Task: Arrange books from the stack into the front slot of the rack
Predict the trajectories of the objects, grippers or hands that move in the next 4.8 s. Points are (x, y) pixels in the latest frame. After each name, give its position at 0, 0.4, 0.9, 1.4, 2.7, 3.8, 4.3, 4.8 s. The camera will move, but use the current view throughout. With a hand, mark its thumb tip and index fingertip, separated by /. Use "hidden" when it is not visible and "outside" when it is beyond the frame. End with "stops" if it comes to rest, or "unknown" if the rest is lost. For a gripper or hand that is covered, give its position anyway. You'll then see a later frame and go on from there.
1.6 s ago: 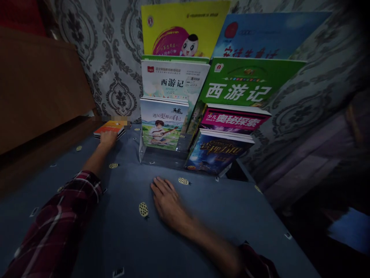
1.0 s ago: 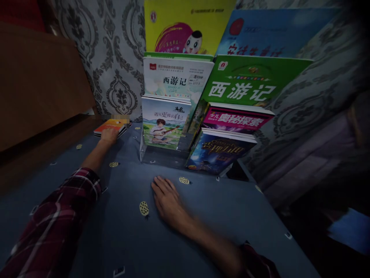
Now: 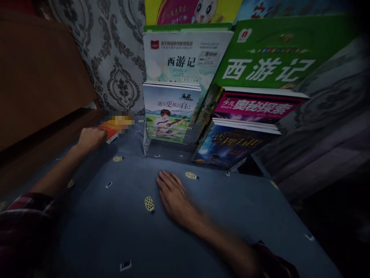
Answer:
orange and yellow book: (110, 128) (110, 126) (108, 132) (106, 155) (161, 201) (165, 196) stops
left hand: (107, 135)/(104, 137) (116, 137)/(113, 132) (100, 145)/(109, 139) (92, 167)/(99, 155) (129, 165)/(130, 157) (122, 130)/(114, 127) (120, 134)/(116, 130) (114, 134)/(114, 132)
right hand: (160, 189)/(153, 179) (160, 189)/(153, 179) (159, 189)/(152, 179) (159, 189)/(152, 179) (190, 182)/(187, 171) (176, 223)/(159, 204) stops

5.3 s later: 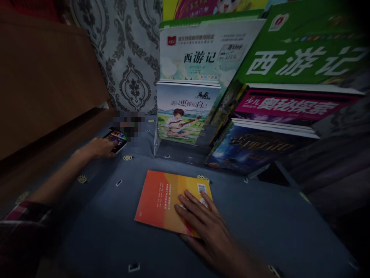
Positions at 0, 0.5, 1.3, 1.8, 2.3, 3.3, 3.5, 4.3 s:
orange and yellow book: (176, 200) (176, 200) (175, 199) (175, 187) stops
black book with lion cover: (113, 142) (114, 141) (114, 152) (118, 160) (113, 165) (103, 184) (102, 189) (92, 193)
left hand: (116, 152)/(116, 145) (119, 138)/(110, 132) (113, 141)/(109, 136) (117, 150)/(111, 144) (122, 161)/(123, 147) (112, 171)/(97, 176) (111, 173)/(95, 179) (100, 176)/(99, 176)
right hand: (183, 229)/(173, 204) (183, 229)/(172, 206) (182, 229)/(172, 206) (176, 215)/(172, 195) (177, 216)/(171, 195) (175, 216)/(170, 195) (175, 216)/(170, 196) (182, 216)/(179, 191)

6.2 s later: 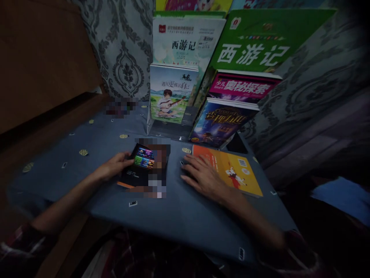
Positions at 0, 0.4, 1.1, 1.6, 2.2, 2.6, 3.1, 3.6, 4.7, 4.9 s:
black book with lion cover: hidden (164, 174) (164, 175) (150, 167) (149, 167) (150, 168) (152, 167) (152, 167) stops
right hand: (181, 177)/(179, 169) (170, 187)/(165, 173) (168, 213)/(166, 182) (181, 172)/(170, 167) (148, 178)/(149, 162) (171, 167)/(169, 160) (182, 160)/(173, 150) (180, 162)/(173, 153) (173, 169)/(169, 160) (173, 169)/(168, 160)

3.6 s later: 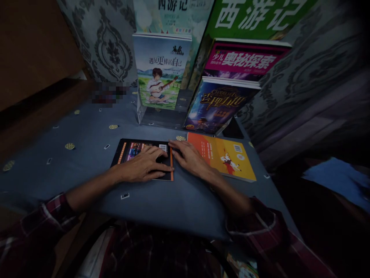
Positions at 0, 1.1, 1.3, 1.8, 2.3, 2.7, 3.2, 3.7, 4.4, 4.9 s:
black book with lion cover: (144, 158) (144, 160) (143, 161) (141, 159) (140, 158) (141, 159) (143, 153) (138, 152) (142, 151) (143, 151)
left hand: (164, 174)/(174, 171) (151, 159)/(146, 143) (150, 159)/(143, 145) (150, 148)/(140, 143) (149, 145)/(139, 143) (149, 146)/(139, 143) (144, 137)/(136, 139) (135, 137)/(131, 140) (142, 141)/(156, 136) (149, 143)/(165, 140)
right hand: (173, 151)/(166, 143) (166, 159)/(162, 149) (166, 158)/(161, 150) (170, 152)/(162, 145) (172, 161)/(165, 156) (175, 163)/(169, 160) (175, 157)/(169, 152) (171, 147)/(166, 144) (173, 143)/(166, 132) (172, 143)/(166, 131)

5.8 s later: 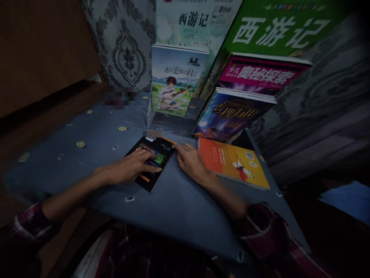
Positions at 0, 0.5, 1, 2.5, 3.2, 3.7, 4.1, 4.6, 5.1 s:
black book with lion cover: (149, 160) (147, 159) (146, 158) (145, 159) (147, 157) (162, 152) (171, 138) (149, 150) (147, 152)
left hand: (142, 169)/(162, 171) (131, 184)/(155, 186) (134, 170)/(145, 172) (130, 152)/(136, 144) (133, 150)/(139, 143) (148, 136)/(151, 132) (146, 116)/(141, 124) (142, 131)/(134, 138) (141, 137)/(143, 139)
right hand: (180, 153)/(171, 147) (175, 159)/(167, 152) (154, 192)/(145, 186) (159, 187)/(152, 171) (158, 190)/(152, 169) (172, 173)/(164, 154) (185, 157)/(176, 151) (178, 158)/(176, 148) (172, 168)/(165, 163)

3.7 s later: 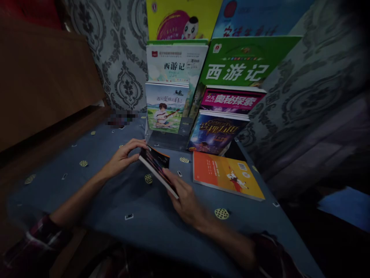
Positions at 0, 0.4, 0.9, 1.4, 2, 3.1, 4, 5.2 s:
black book with lion cover: (158, 168) (165, 154) (147, 166) (145, 168) (146, 167) (146, 168) stops
left hand: (144, 154)/(148, 150) (142, 137)/(139, 143) (140, 149)/(133, 155) (140, 154)/(141, 155) (161, 166)/(169, 163) (148, 161)/(155, 162) (135, 154)/(134, 154) (132, 177)/(126, 172)
right hand: (168, 188)/(160, 169) (177, 171)/(170, 166) (174, 173)/(171, 163) (169, 183)/(163, 178) (174, 176)/(168, 167) (174, 176)/(168, 174) (132, 175)/(121, 178) (163, 177)/(154, 174)

